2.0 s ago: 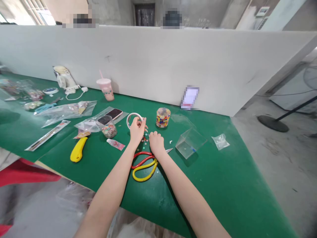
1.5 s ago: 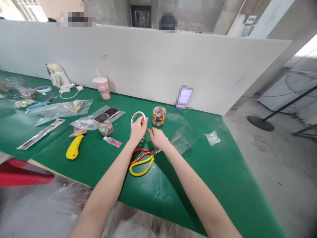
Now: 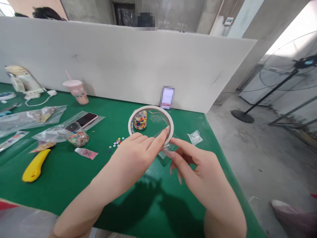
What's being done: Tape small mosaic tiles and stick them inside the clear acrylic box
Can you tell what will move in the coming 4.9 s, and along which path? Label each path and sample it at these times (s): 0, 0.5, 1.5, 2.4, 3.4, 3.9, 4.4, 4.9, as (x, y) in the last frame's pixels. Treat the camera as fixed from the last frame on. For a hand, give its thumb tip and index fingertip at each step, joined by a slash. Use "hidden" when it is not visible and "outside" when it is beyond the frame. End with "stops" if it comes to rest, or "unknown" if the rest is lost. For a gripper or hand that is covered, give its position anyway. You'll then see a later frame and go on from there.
white double-sided tape roll: (151, 128) (155, 147) (148, 153) (142, 156) (138, 164) stops
left hand: (149, 144)/(166, 133) (161, 155)/(170, 128) (160, 147)/(164, 152) (152, 145)/(156, 154) (156, 155)/(158, 164) (153, 156)/(158, 164) (152, 157)/(156, 166) (156, 161)/(157, 166)
right hand: (168, 150)/(158, 142) (168, 147)/(161, 151) (189, 140)/(170, 141) (176, 159)/(165, 145) (167, 168)/(162, 162) (166, 167)/(160, 162) (166, 168)/(160, 161) (169, 169)/(161, 160)

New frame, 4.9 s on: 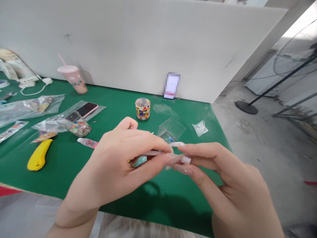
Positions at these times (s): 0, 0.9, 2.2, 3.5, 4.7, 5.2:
white double-sided tape roll: (148, 157) (147, 159) (145, 163) hidden hidden hidden
left hand: (168, 152)/(170, 158) (170, 153)/(171, 160) (168, 153)/(168, 162) (170, 155)/(181, 163) unknown
right hand: (183, 161)/(176, 152) (178, 166)/(178, 164) (181, 166)/(174, 165) (184, 150)/(189, 132) (180, 174)/(166, 159) (187, 192)/(180, 177)

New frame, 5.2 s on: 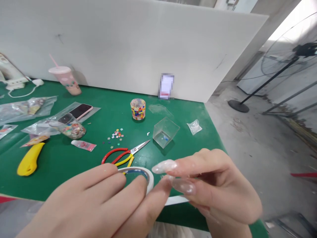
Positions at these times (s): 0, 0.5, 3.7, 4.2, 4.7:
white double-sided tape roll: hidden (115, 121) (136, 146) (136, 145) hidden
right hand: (176, 184)/(165, 169) (209, 141)/(198, 149) unknown

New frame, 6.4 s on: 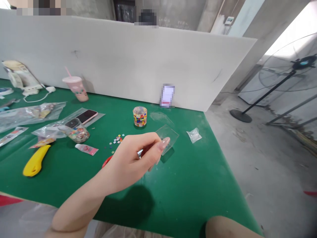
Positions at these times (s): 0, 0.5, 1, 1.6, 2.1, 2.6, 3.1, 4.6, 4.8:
left hand: (164, 141)/(150, 164) (163, 141)/(149, 165) (169, 171)/(161, 176) (153, 154)/(145, 167) (162, 165)/(142, 174) (164, 170)/(143, 172) (164, 180)/(148, 181) (163, 165)/(162, 179) (163, 165)/(161, 178)

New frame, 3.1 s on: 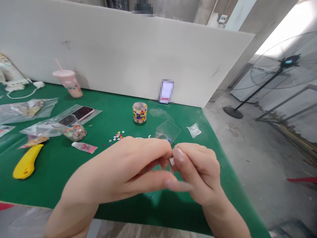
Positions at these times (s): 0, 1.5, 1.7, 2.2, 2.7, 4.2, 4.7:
small mosaic tile: (172, 161) hidden hidden (167, 132) (190, 155) hidden hidden
left hand: (182, 170)/(163, 173) (182, 154)/(179, 169) (181, 154)/(179, 169) (163, 120)/(155, 146) (186, 140)/(188, 163) (197, 197)/(198, 190) (195, 197)/(192, 192)
right hand: (170, 155)/(176, 176) (192, 152)/(187, 177) (186, 150)/(184, 178) (183, 140)/(178, 132) (184, 162)/(175, 132) unknown

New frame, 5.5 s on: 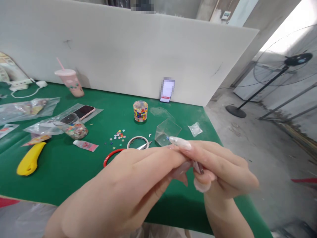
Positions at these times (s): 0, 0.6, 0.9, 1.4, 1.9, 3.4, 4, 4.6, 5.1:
small mosaic tile: (198, 167) (197, 165) (195, 165) (193, 167) (198, 172) (190, 166) (195, 170) (189, 167) (187, 161)
left hand: (172, 168)/(181, 181) (182, 174)/(196, 179) (170, 171)/(184, 182) (167, 165)/(179, 184) (175, 168)/(178, 187) (174, 171)/(190, 175) (170, 173)/(186, 177) (179, 171)/(193, 166) (165, 165)/(164, 165)
right hand: (196, 172)/(180, 141) (195, 176)/(168, 144) (191, 176)/(168, 145) (187, 181)/(170, 148) (171, 183)/(160, 153) (155, 165)/(148, 140) (161, 167)/(152, 135) (181, 166)/(167, 145) (184, 171)/(175, 146)

